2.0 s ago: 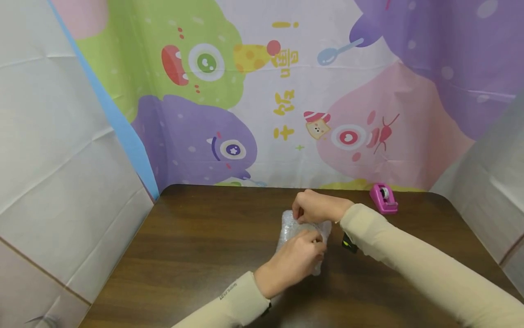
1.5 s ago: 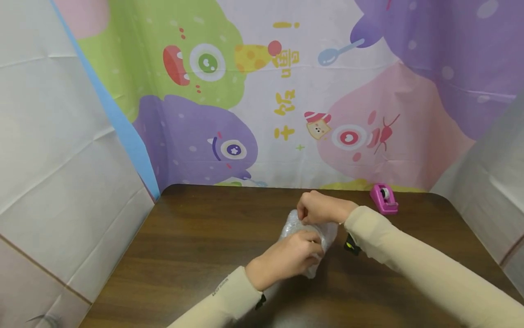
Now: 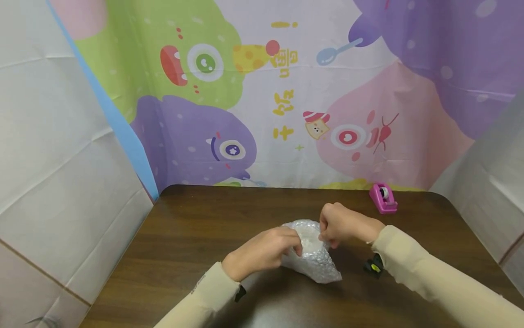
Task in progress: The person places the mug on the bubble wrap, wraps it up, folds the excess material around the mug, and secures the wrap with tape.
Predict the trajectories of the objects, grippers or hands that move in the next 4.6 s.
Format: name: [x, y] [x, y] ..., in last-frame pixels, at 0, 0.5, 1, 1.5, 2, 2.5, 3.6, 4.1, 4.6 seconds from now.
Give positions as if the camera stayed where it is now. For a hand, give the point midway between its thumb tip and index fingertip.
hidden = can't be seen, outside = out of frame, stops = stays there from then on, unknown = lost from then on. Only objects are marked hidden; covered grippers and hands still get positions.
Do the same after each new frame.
left hand: [287, 246] [298, 246] [312, 249] [305, 249] [294, 244] [289, 242] [293, 252] stops
right hand: [318, 234] [315, 224] [307, 220] [311, 224] [315, 232] [315, 239] [317, 238] [342, 218] [377, 199]

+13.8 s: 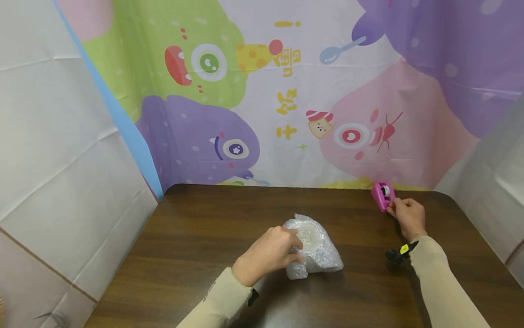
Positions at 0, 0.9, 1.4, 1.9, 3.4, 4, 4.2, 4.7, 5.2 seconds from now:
left hand: [296, 254] [296, 254] [296, 254] [298, 253] [285, 249] [292, 252] [295, 250] stops
right hand: [384, 200] [385, 201] [385, 202] [385, 207] [383, 210] [385, 208] [384, 208] [389, 210] [383, 207]

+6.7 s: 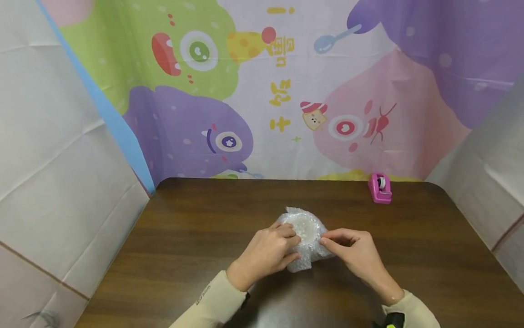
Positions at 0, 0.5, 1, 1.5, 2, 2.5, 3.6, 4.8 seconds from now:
mug wrapped in bubble wrap: [305, 238] [305, 238] [304, 237] [305, 238] [306, 238] [306, 238] [306, 236] [293, 249]
strip of clear tape: [316, 241] [307, 249] [305, 250] [310, 247] hidden hidden hidden hidden
left hand: [292, 247] [293, 245] [294, 248] [294, 248] [293, 248] [293, 247] [311, 243] [275, 227]
right hand: [316, 234] [306, 243] [305, 245] [311, 240] [315, 236] [315, 235] [299, 213] [307, 252]

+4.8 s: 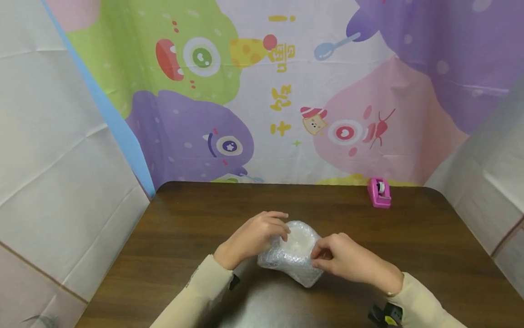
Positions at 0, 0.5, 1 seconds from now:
left hand: [275, 230] [277, 248] unknown

